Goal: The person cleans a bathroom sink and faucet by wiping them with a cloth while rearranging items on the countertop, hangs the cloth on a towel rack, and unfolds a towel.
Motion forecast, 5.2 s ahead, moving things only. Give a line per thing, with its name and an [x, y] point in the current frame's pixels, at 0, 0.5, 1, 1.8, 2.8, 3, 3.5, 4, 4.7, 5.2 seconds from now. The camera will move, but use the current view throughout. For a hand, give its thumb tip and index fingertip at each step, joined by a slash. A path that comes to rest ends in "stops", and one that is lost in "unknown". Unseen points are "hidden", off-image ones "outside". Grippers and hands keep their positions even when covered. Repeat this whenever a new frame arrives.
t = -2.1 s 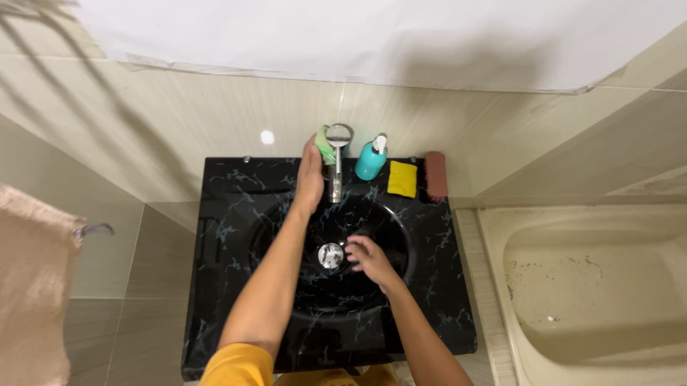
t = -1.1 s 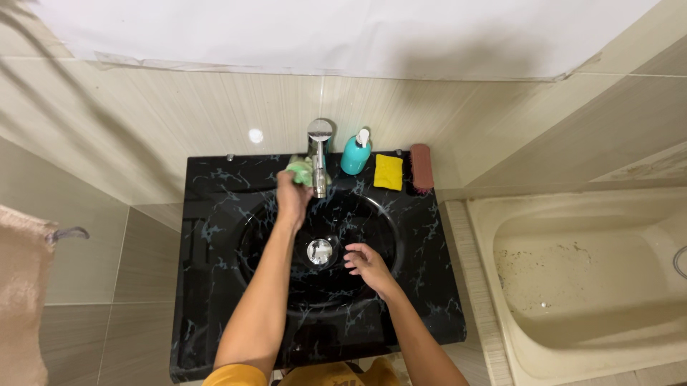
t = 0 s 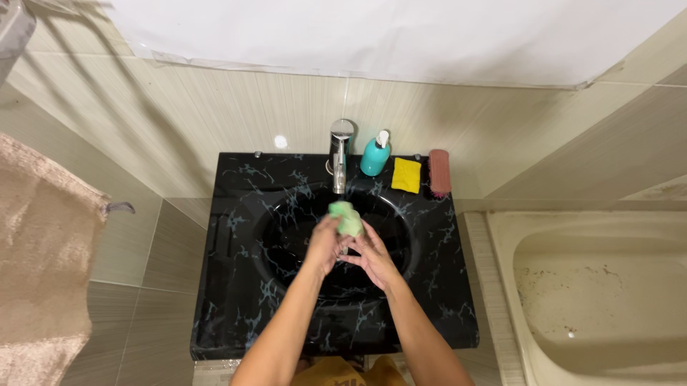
green cleaning cloth: [346, 219] [348, 160] [361, 210] [293, 270] [351, 233] [350, 273] [330, 236] [346, 244] [327, 242] [348, 267]
left hand: [337, 216]/[346, 213] [290, 258]/[289, 249] [275, 263]/[277, 254] [247, 269]/[249, 263] [245, 270]/[247, 263] [256, 271]/[258, 263] [314, 242]/[319, 226] [331, 243]/[333, 226] [253, 239]/[255, 227] [254, 241]/[256, 229]
right hand: [360, 237]/[355, 220] [358, 164]/[353, 150] [363, 210]/[374, 199] [306, 274]/[294, 269] [370, 244]/[354, 232] [369, 282]/[354, 275] [352, 240]/[346, 228] [357, 254]/[352, 239] [355, 261]/[321, 250] [347, 265]/[352, 248]

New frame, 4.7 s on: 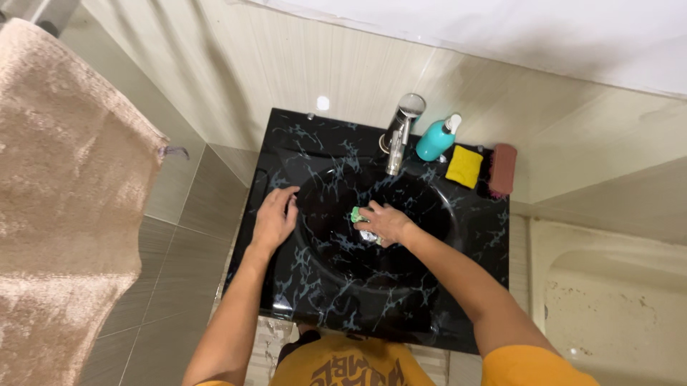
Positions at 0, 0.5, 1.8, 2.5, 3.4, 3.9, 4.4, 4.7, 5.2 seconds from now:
green cleaning cloth: [362, 219] [378, 248] [353, 206] [374, 204] [380, 244] [361, 245] [354, 257] [373, 201] [361, 261]
left hand: [295, 203]/[298, 191] [294, 205]/[299, 193] [345, 217]/[351, 212] [366, 221]/[380, 210] [367, 222]/[342, 213] [345, 212]/[339, 203] [298, 220]/[296, 210] [297, 222]/[297, 215] [301, 225]/[304, 217]
right hand: [387, 244]/[355, 226] [378, 246]/[386, 230] [395, 243]/[393, 236] [395, 242]/[394, 237] [387, 240]/[386, 233] [355, 245]/[380, 229] [353, 257]/[356, 245] [382, 217]/[371, 203] [368, 262]/[362, 256]

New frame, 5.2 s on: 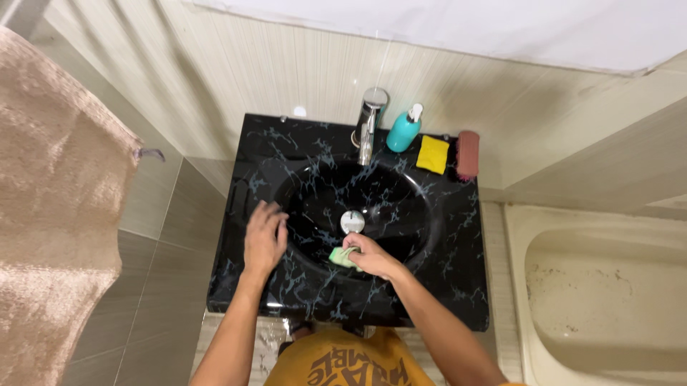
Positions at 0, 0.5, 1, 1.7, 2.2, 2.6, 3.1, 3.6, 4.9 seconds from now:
green cleaning cloth: [343, 256] [339, 272] [308, 259] [316, 245] [325, 223] [314, 208] [299, 230] [245, 175] [108, 25]
left hand: [282, 223]/[284, 216] [329, 270]/[324, 261] [287, 259]/[286, 257] [306, 238]/[308, 232] [314, 238]/[303, 236] [305, 224]/[293, 209] [276, 238]/[267, 228] [191, 186]/[194, 183] [63, 23]/[55, 11]
right hand: [350, 257]/[345, 251] [348, 253]/[335, 260] [348, 232]/[347, 225] [348, 225]/[332, 209] [348, 208]/[348, 207] [341, 191]/[342, 189] [314, 206]/[304, 202] [267, 125]/[263, 117] outside

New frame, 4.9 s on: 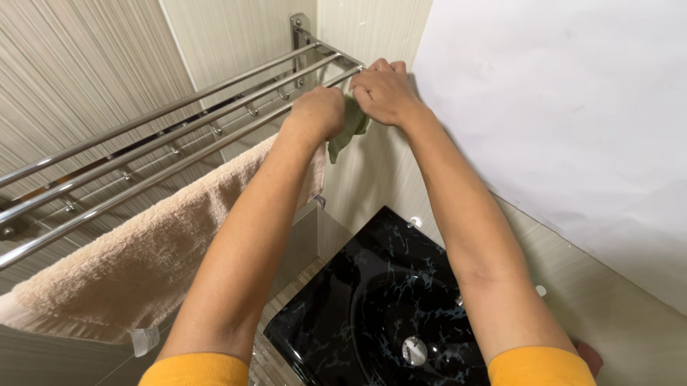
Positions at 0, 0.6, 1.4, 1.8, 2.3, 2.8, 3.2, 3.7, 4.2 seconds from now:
peach hand towel: [145, 263] [145, 263] [217, 207] [297, 240] [369, 351] [375, 374] [379, 382] [380, 362] [441, 355]
left hand: [331, 119]/[331, 110] [309, 129]/[296, 105] [81, 243]/[71, 231] [212, 305]/[214, 293] [332, 326]/[311, 345] [371, 333]/[370, 316] [315, 374]/[305, 332] [328, 297]/[326, 295] [351, 307]/[338, 314]
right hand: [361, 90]/[355, 94] [367, 110]/[349, 86] [315, 119]/[315, 116] [407, 224]/[401, 219] [452, 372]/[448, 368] outside outside outside outside

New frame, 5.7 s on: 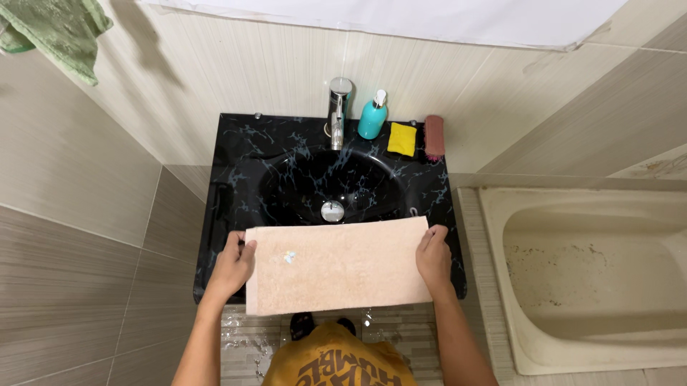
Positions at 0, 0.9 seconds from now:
left hand: [254, 241]/[250, 239] [266, 260]/[247, 249]

